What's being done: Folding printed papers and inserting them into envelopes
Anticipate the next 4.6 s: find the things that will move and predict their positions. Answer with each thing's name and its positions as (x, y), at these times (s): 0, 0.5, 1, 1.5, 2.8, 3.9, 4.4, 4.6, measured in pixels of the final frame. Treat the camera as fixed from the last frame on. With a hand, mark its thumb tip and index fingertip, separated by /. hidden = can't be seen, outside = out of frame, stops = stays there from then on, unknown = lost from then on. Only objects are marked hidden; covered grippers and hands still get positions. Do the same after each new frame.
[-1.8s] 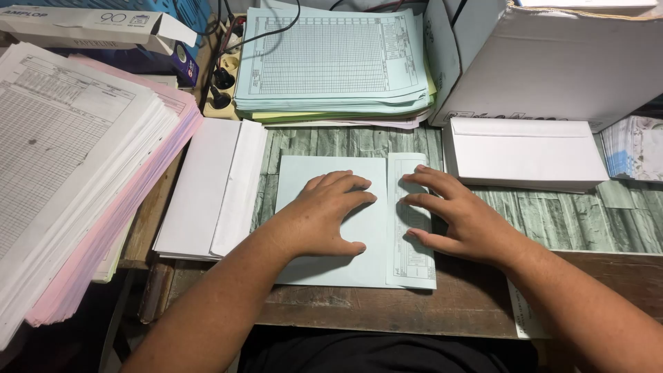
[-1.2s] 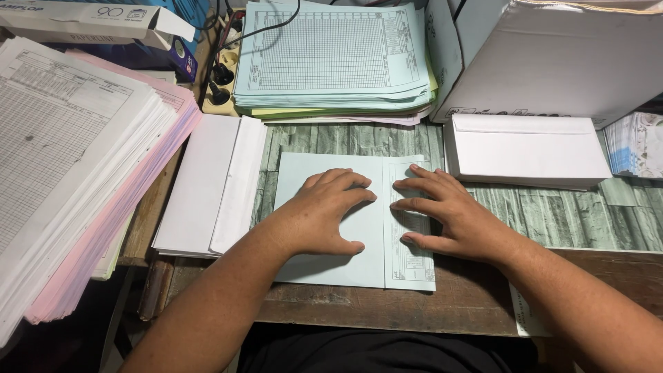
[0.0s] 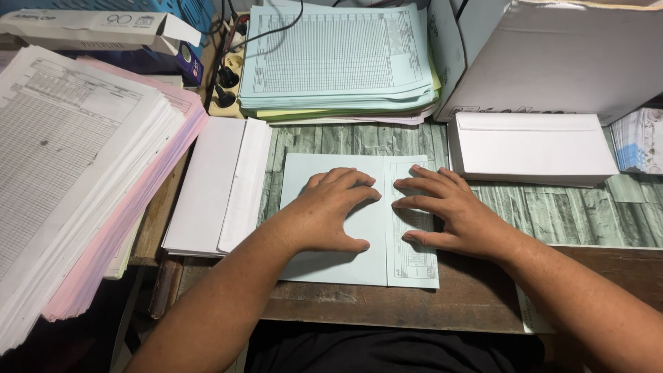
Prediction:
light blue printed sheet: (359, 220) (359, 219) (357, 220) (355, 220) (356, 221) (358, 219) (380, 184) (403, 176)
left hand: (365, 248)/(374, 198) (380, 247)/(380, 190) (399, 253)/(387, 178) (400, 273)/(386, 177) (396, 274)/(388, 172) (399, 269)/(386, 174) (401, 207)/(345, 107) (322, 192)/(268, 86)
right hand: (402, 237)/(393, 207) (402, 238)/(392, 206) (402, 237)/(392, 202) (404, 283)/(396, 211) (414, 305)/(412, 226) (400, 235)/(405, 176) (446, 191)/(462, 144) (472, 210)/(479, 186)

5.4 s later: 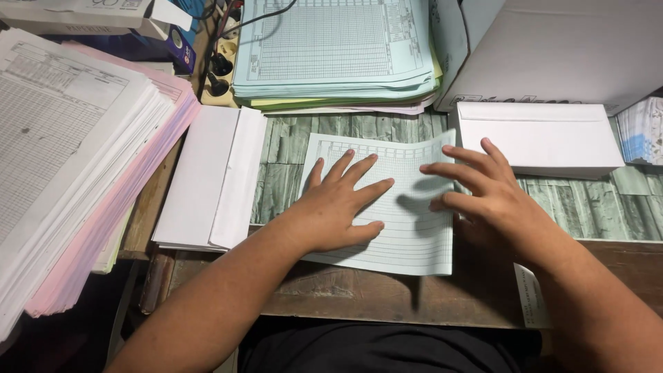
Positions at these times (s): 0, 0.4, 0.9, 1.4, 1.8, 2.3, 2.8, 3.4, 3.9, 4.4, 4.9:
light blue printed sheet: (378, 204) (383, 204) (367, 209) (361, 210) (360, 211) (360, 211) (361, 211) stops
left hand: (383, 226)/(393, 181) (373, 233)/(386, 192) (359, 205)/(381, 166) (372, 233)/(373, 177) (369, 230)/(370, 178) (372, 229)/(373, 177) (377, 250)/(374, 176) (382, 267)/(375, 170) (382, 268)/(373, 170) (377, 271)/(377, 164) (384, 276)/(383, 152)
right hand: (443, 219)/(438, 208) (415, 210)/(419, 175) (402, 218)/(401, 192) (403, 227)/(404, 190) (404, 231)/(404, 192) (406, 233)/(408, 193) (405, 236)/(406, 189) (398, 287)/(399, 187) (393, 259)/(401, 189) outside/(409, 319) (391, 212)/(402, 142)

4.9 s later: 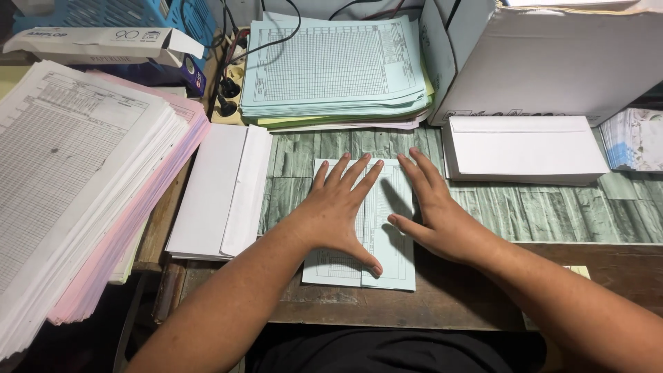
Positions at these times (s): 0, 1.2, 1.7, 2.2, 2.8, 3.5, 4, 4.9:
light blue printed sheet: (365, 222) (366, 215) (384, 221) (389, 218) stops
left hand: (385, 278)/(380, 162) (347, 197)/(328, 159) (374, 186)/(380, 182) (388, 228)/(388, 186) (394, 230)/(393, 186) stops
right hand: (390, 218)/(397, 152) (423, 214)/(400, 198) (403, 215)/(400, 194) (418, 250)/(406, 175) (419, 255)/(416, 179) stops

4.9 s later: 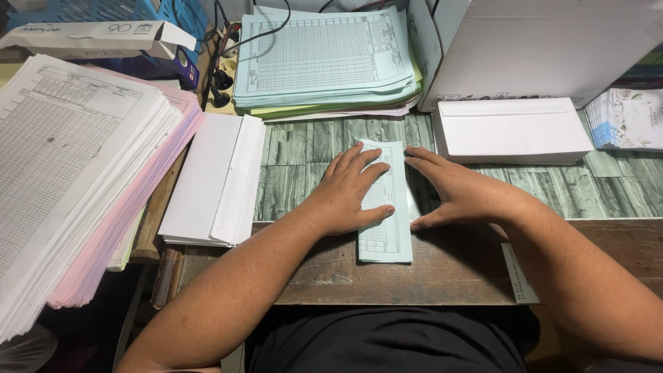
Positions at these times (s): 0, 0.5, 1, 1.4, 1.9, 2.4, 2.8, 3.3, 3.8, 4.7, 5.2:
light blue printed sheet: (384, 201) (384, 202) (384, 201) (385, 201) (383, 202) (384, 202) (385, 200) (384, 197) (385, 198) (385, 207) (399, 220)
white envelope: (513, 126) (513, 126) (513, 126) (513, 126) (513, 126) (513, 126) (513, 126) (513, 126) (508, 125) (395, 179) (396, 184)
left hand: (390, 211)/(386, 169) (390, 213)/(386, 168) (376, 260)/(357, 155) (423, 241)/(399, 147) (417, 226)/(373, 156) (369, 252)/(357, 155) (388, 250)/(365, 149) (386, 216)/(378, 155) (390, 215)/(386, 174) (404, 232)/(411, 183) (408, 235)/(381, 213)
right hand: (411, 233)/(407, 160) (385, 240)/(385, 162) (385, 241)/(387, 165) (389, 241)/(388, 164) (392, 237)/(387, 164) (385, 242)/(388, 164) (386, 240)/(386, 163) (489, 182)/(476, 121) (492, 152)/(490, 145) (421, 216)/(403, 186) (414, 191)/(408, 142)

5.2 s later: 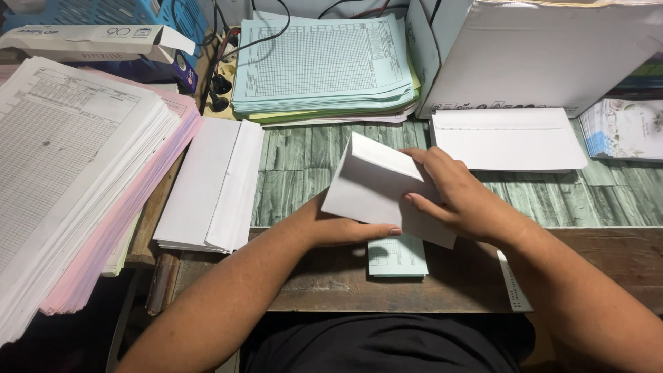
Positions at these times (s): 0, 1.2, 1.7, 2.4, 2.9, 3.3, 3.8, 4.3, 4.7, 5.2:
light blue printed sheet: (394, 228) (417, 234) (417, 234) (419, 210) (422, 214) (434, 238) (443, 165) (423, 170) (411, 177) (411, 180)
white envelope: (392, 193) (378, 182) (380, 177) (364, 172) (361, 169) (348, 158) (351, 159) (358, 160) (359, 161) (373, 169)
left hand: (403, 244)/(376, 220) (399, 215)/(333, 122) (370, 195)/(329, 118) (357, 185)/(326, 124) (351, 174)/(321, 123) (345, 161)/(308, 118) (358, 167)/(305, 112) (368, 178)/(315, 114) (373, 182)/(319, 113) (390, 191)/(330, 114)
right hand: (409, 198)/(404, 151) (392, 192)/(386, 187) (399, 187)/(393, 194) (406, 231)/(390, 210) (400, 236)/(376, 213) (440, 221)/(420, 199) (455, 151)/(414, 127) (440, 152)/(431, 134) (408, 174)/(413, 146) (402, 180)/(407, 154)

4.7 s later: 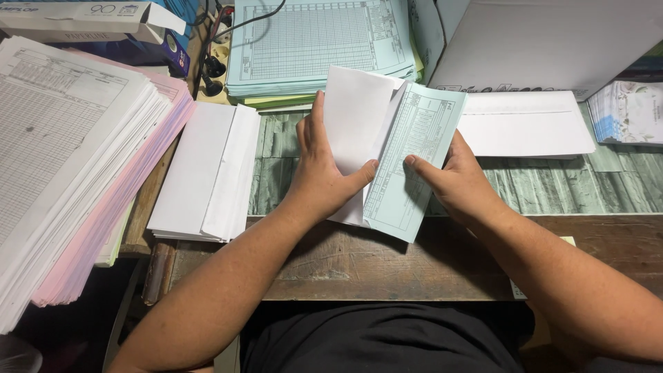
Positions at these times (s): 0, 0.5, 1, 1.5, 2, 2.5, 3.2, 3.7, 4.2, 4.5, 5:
white envelope: (360, 145) (375, 153) (369, 158) (375, 163) (362, 166) (332, 149) (221, 170) (219, 173) (216, 174) (211, 171) (204, 171)
left hand: (374, 167)/(318, 95) (392, 177)/(329, 96) (371, 151)/(345, 109) (367, 159)/(336, 105) (372, 166)/(326, 97) (346, 193)/(309, 90) (251, 181)/(190, 126) (252, 163)/(204, 133) (245, 163)/(190, 140) (247, 155)/(226, 122) (278, 161)/(240, 118)
right hand: (410, 159)/(416, 130) (405, 165)/(410, 139) (412, 170)/(404, 153) (430, 144)/(431, 117) (447, 139)/(384, 166) (419, 182)/(369, 144) (389, 200)/(357, 174) (389, 195)/(357, 174) (387, 197)/(357, 181) (376, 195)/(358, 171) (387, 92)/(364, 64)

